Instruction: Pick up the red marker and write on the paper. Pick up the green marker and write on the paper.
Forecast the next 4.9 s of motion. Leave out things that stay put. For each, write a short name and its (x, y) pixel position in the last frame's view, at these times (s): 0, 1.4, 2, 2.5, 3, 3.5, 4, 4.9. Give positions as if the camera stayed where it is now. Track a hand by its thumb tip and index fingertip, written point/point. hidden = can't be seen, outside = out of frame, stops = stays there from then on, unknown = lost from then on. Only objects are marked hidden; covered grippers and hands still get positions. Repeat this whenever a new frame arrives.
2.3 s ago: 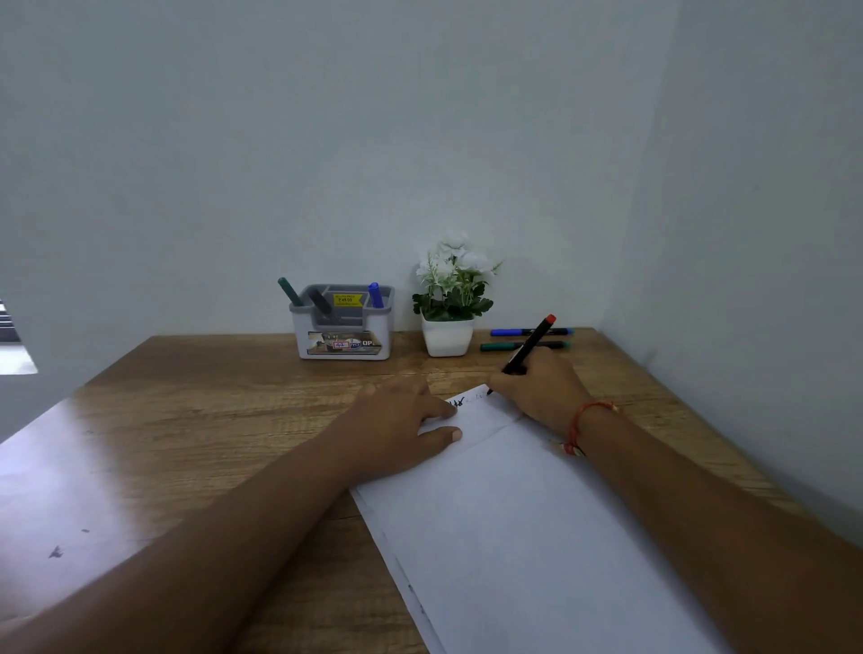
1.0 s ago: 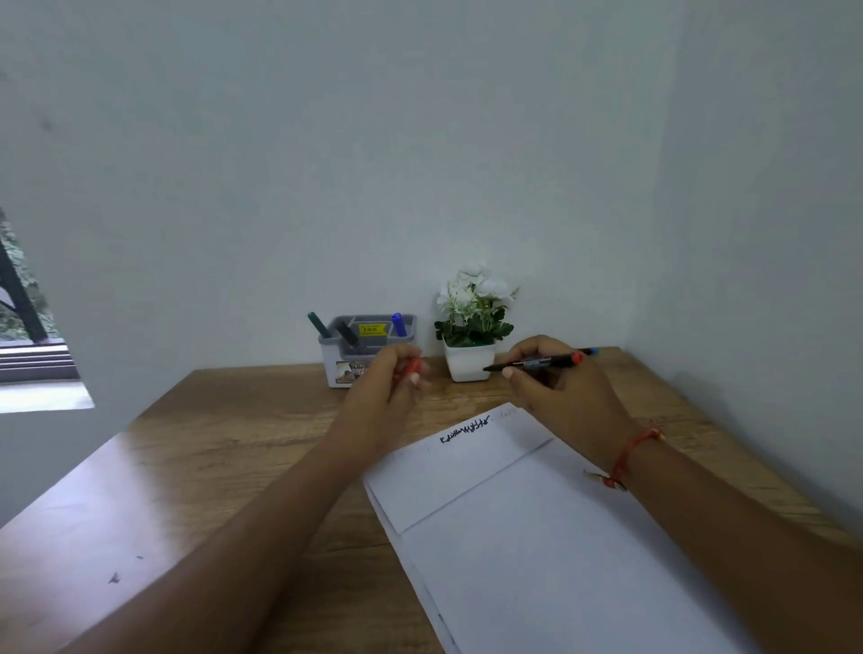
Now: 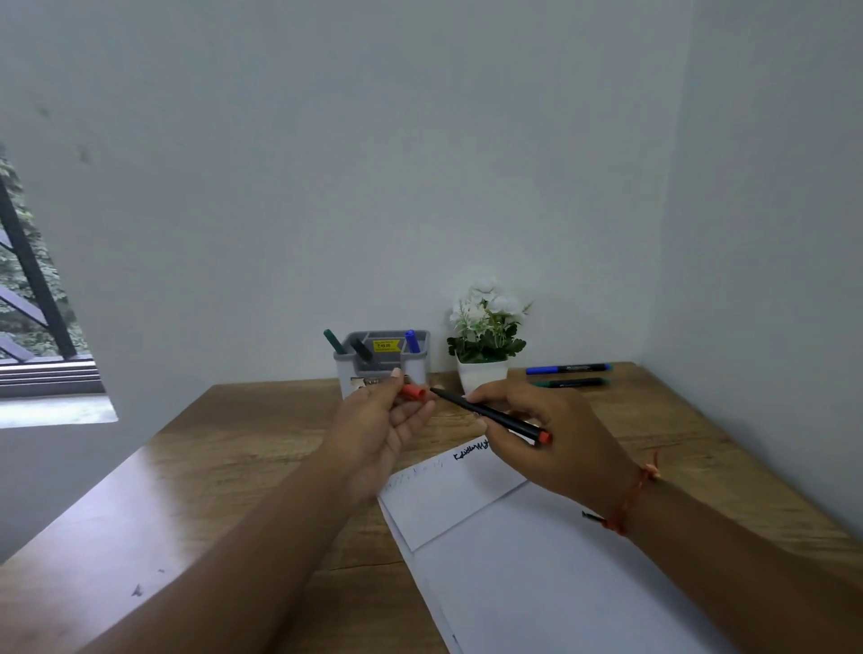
red marker with black barrel: (494, 415) (486, 397) (341, 311) (344, 331) (347, 348) stops
green marker with black barrel: (569, 383) (569, 383) (569, 383) (569, 383) (569, 383) (569, 383) (561, 392) (471, 423)
red marker cap: (413, 392) (439, 385) hidden hidden (343, 343) stops
green marker cap: (545, 384) (545, 384) (545, 384) (545, 384) (545, 384) (545, 384) (540, 390) (443, 418)
left hand: (405, 373)/(417, 386) (424, 363)/(420, 373) (329, 274)/(317, 284) (356, 315)/(346, 325) (410, 376)/(409, 377) (417, 421)/(419, 412) (418, 415)/(418, 409) (432, 405)/(441, 410)
right hand: (485, 420)/(468, 397) (472, 406)/(476, 385) (482, 419)/(487, 396) (481, 423)/(487, 402) (499, 409)/(506, 392) (569, 397)/(560, 381) (565, 386)/(564, 383) (448, 417)/(448, 430)

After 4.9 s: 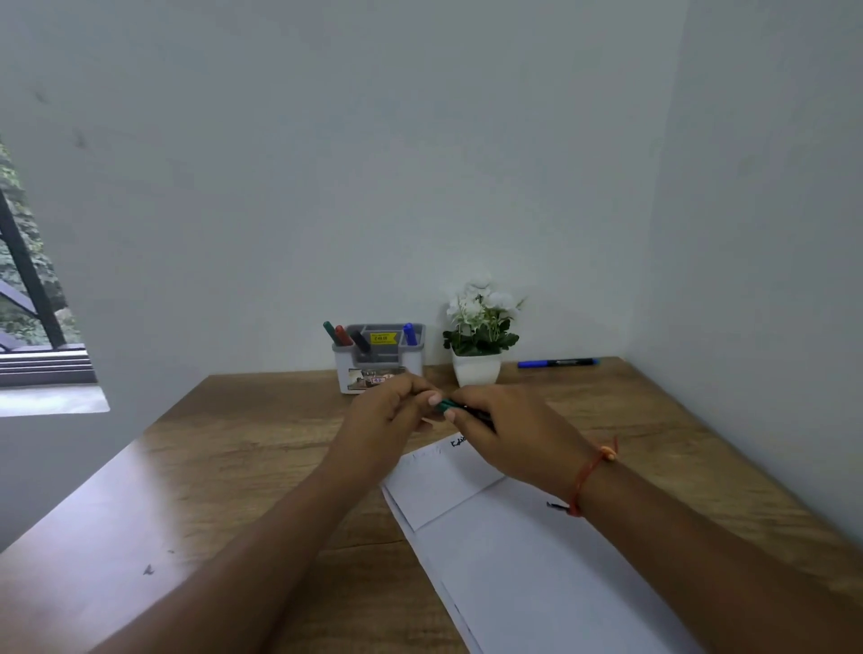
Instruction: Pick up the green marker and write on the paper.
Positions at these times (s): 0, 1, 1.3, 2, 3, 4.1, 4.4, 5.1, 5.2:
green marker with black barrel: (469, 411) (472, 393) (444, 430) (439, 439) (435, 441) (436, 428) (456, 427) (448, 443) (451, 438)
green marker cap: (444, 406) (367, 426) (367, 445) stops
left hand: (433, 394)/(441, 399) (402, 442)/(401, 439) (400, 472)/(407, 460) stops
right hand: (448, 405)/(447, 418) (443, 401)/(432, 419) (409, 449)/(410, 459) (412, 466)/(411, 479) (402, 471)/(411, 485) (407, 465)/(417, 470) (422, 450)/(417, 454) (416, 466)/(415, 476) (418, 466)/(418, 477)

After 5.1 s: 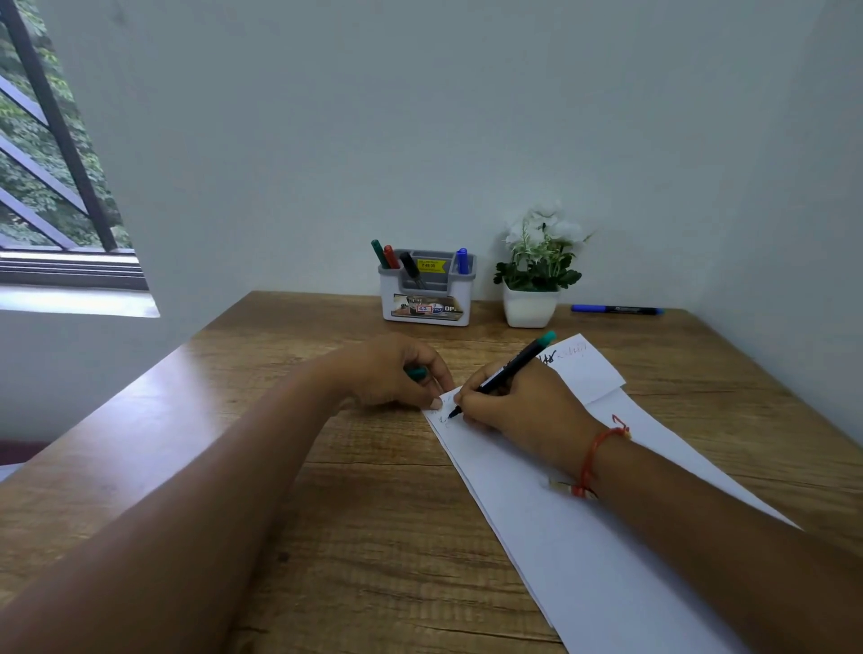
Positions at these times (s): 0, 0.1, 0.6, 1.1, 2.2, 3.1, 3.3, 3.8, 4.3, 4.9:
green marker with black barrel: (506, 373) (511, 369) (508, 369) (520, 369) (506, 347) (512, 356) (516, 356) (518, 353) (525, 362) (527, 359)
left hand: (442, 404)/(455, 388) (442, 404)/(456, 389) (442, 404)/(458, 389) (442, 404)/(457, 389) (441, 405)/(456, 390) (442, 402)/(455, 391) (441, 403)/(456, 391) (440, 403)/(455, 392) (459, 415)/(475, 383) (456, 415)/(475, 389)
right hand: (466, 395)/(464, 405) (468, 395)/(468, 406) (467, 395)/(465, 404) (475, 387)/(471, 392) (465, 371)/(489, 399) (471, 384)/(481, 398) (477, 384)/(485, 398) (481, 380)/(485, 387) (487, 389)/(484, 396) (489, 385)/(490, 395)

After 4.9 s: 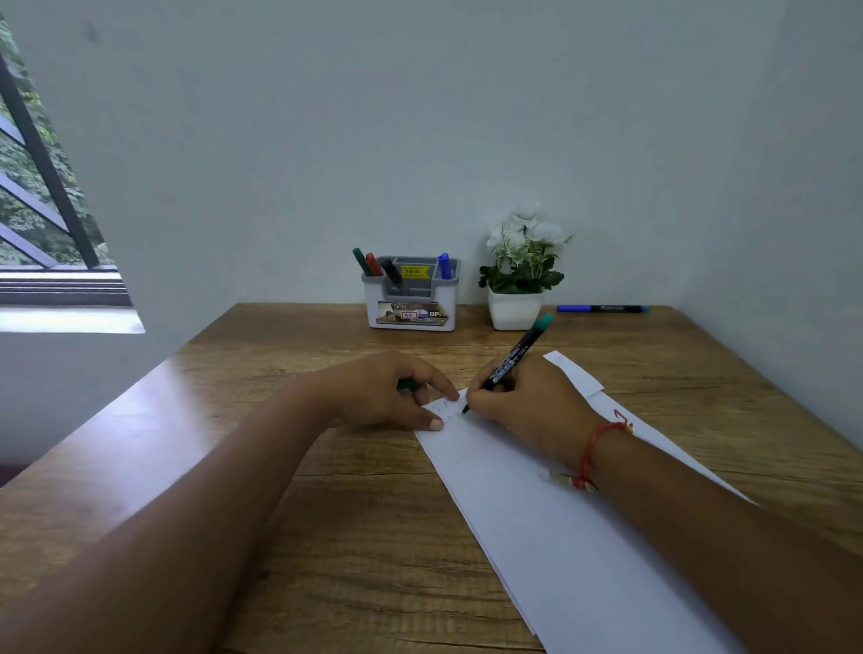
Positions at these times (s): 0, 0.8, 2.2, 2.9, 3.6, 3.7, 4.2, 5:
green marker with black barrel: (510, 361) (517, 368) (523, 358) (544, 334) (488, 351) (486, 351) (488, 347) (484, 314)
green marker cap: (406, 384) (406, 385) (406, 385) (394, 345) (411, 332) (415, 334) (438, 334) (438, 309)
left hand: (441, 421)/(460, 393) (442, 423)/(459, 396) (442, 421)/(460, 397) (407, 320)/(426, 315) (413, 307)/(436, 324) (419, 307)/(441, 325) (428, 310)/(451, 325) (439, 300)/(433, 296)
right hand: (473, 390)/(474, 400) (479, 394)/(484, 402) (487, 387)/(488, 397) (510, 331)/(507, 329) (483, 350)/(460, 327) (481, 356)/(457, 331) (477, 356)/(479, 346) (542, 285)/(516, 309)

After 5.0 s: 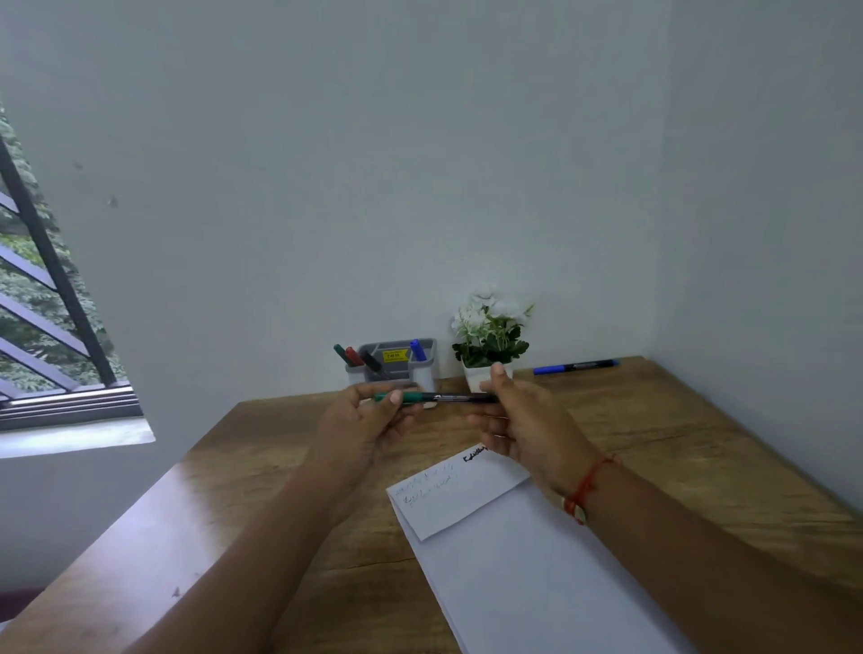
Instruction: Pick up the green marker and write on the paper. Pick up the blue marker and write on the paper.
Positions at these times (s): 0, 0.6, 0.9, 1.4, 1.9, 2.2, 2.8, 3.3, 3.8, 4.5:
green marker with black barrel: (442, 398) (404, 324) (410, 339) (411, 353) stops
blue marker with black barrel: (576, 367) (576, 367) (576, 367) (576, 367) (576, 367) (576, 367) (567, 391) (499, 388) (498, 406) (525, 383)
green marker cap: (402, 398) (379, 308) (409, 332) (408, 345) stops
blue marker cap: (547, 369) (547, 369) (547, 369) (547, 369) (547, 369) (547, 369) (553, 389) (469, 380) (467, 395) hidden
left hand: (399, 392)/(398, 386) (387, 311)/(381, 303) (399, 330)/(405, 321) (408, 378)/(401, 350) (434, 431)/(433, 406) (434, 425)/(433, 398) (437, 426)/(435, 396) (448, 389)/(456, 387) (450, 381)/(477, 391) (460, 472)/(460, 448)
right hand: (490, 365)/(473, 388) (491, 379)/(493, 401) (481, 386)/(488, 407) (480, 398)/(488, 413) (558, 388)/(569, 381) (551, 387)/(565, 364) (561, 386)/(570, 385) (477, 383)/(475, 401) (469, 396)/(465, 410) (486, 398)/(479, 413)

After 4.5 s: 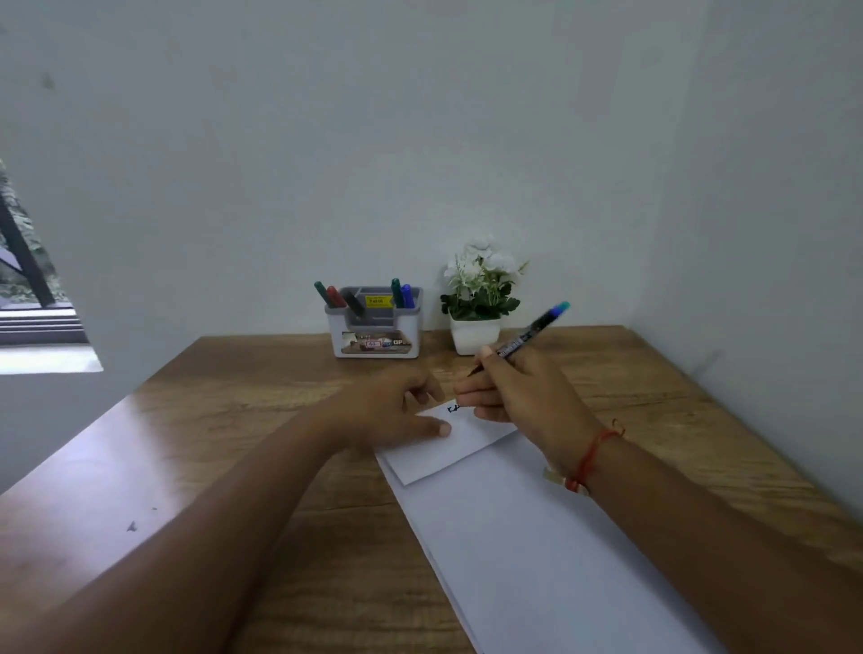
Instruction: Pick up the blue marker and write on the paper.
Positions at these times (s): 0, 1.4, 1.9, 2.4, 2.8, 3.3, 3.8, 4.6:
blue marker with black barrel: (520, 338) (501, 382) (496, 380) (504, 379) (502, 381) (504, 379) stops
left hand: (446, 422)/(446, 399) (447, 448)/(448, 407) stops
right hand: (481, 350)/(471, 364) (458, 407)/(463, 413) (460, 407)/(467, 411) (464, 405)/(472, 409) (461, 406)/(469, 412) (463, 403)/(473, 412) (470, 401)/(478, 408) (473, 398)/(479, 406)

